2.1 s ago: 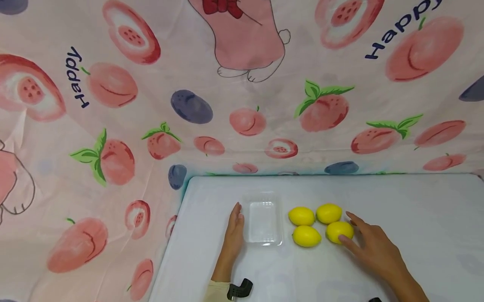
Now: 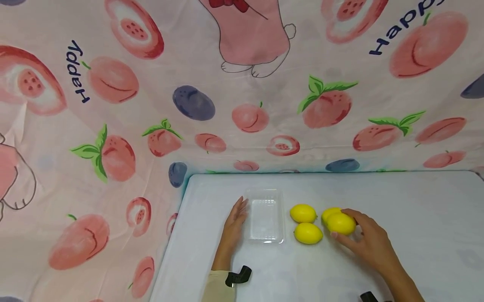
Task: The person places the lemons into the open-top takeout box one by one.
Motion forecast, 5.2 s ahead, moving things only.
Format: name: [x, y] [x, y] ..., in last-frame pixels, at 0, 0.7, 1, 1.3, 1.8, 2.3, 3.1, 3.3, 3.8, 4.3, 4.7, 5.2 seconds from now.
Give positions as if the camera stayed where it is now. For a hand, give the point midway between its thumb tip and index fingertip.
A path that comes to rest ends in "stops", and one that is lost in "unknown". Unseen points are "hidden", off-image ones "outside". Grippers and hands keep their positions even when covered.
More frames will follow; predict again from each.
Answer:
yellow lemon: [341, 223] [322, 210] [310, 207] [297, 203] [278, 197] [265, 196] [258, 199] [258, 200] [259, 202] [259, 202] [262, 202] [263, 203]
right hand: [337, 221] [319, 209] [306, 205] [294, 202] [276, 196] [264, 195] [257, 198] [257, 199] [258, 200] [259, 200] [262, 198] [266, 195]

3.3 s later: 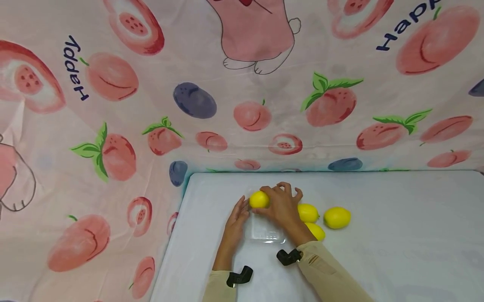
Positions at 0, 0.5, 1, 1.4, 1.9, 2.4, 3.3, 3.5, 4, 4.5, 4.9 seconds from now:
right hand: [258, 199] [259, 200] [260, 199] [263, 198] [268, 195] [292, 185] [336, 195] [338, 200] [334, 207] [335, 212] [335, 214]

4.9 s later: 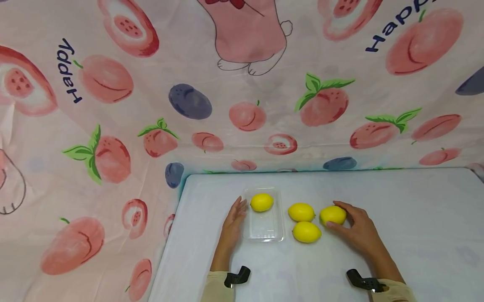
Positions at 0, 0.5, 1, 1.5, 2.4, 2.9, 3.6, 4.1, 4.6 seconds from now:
yellow lemon: [333, 216] [332, 215] [332, 215] [333, 215] [306, 200] [291, 201] [277, 198] [273, 198] [269, 199]
right hand: [330, 212] [329, 213] [329, 213] [330, 212] [308, 199] [290, 198] [277, 196] [278, 196] [269, 197]

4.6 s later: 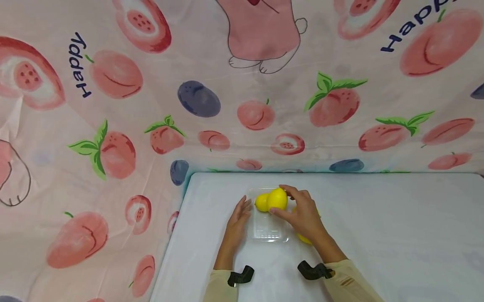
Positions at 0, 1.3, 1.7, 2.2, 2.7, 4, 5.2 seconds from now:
right hand: [275, 198] [274, 196] [275, 195] [275, 195] [273, 201] [284, 195] [305, 205]

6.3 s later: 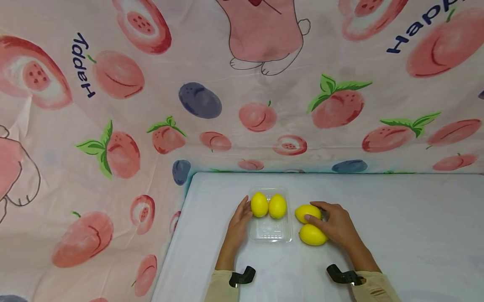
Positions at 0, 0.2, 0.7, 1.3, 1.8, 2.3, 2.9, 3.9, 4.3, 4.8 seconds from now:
yellow lemon: [308, 214] [308, 214] [307, 213] [301, 208] [288, 214] [275, 219] [269, 222] [265, 226] stops
right hand: [309, 209] [308, 209] [307, 207] [301, 202] [287, 210] [276, 216] [269, 220] [263, 223] stops

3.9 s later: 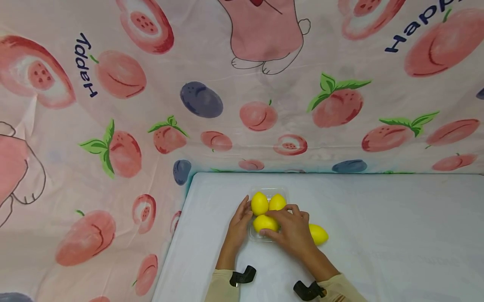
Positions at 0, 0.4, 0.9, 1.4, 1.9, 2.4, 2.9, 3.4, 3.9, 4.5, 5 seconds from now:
yellow lemon: [318, 234] [318, 234] [318, 234] [318, 234] [318, 234] [318, 234] [316, 228] [316, 232] [315, 229] [302, 213] [291, 206]
right hand: [264, 222] [264, 222] [265, 222] [276, 218] [295, 213] [305, 220] [305, 231] [306, 230] [304, 224] [293, 214] [281, 211]

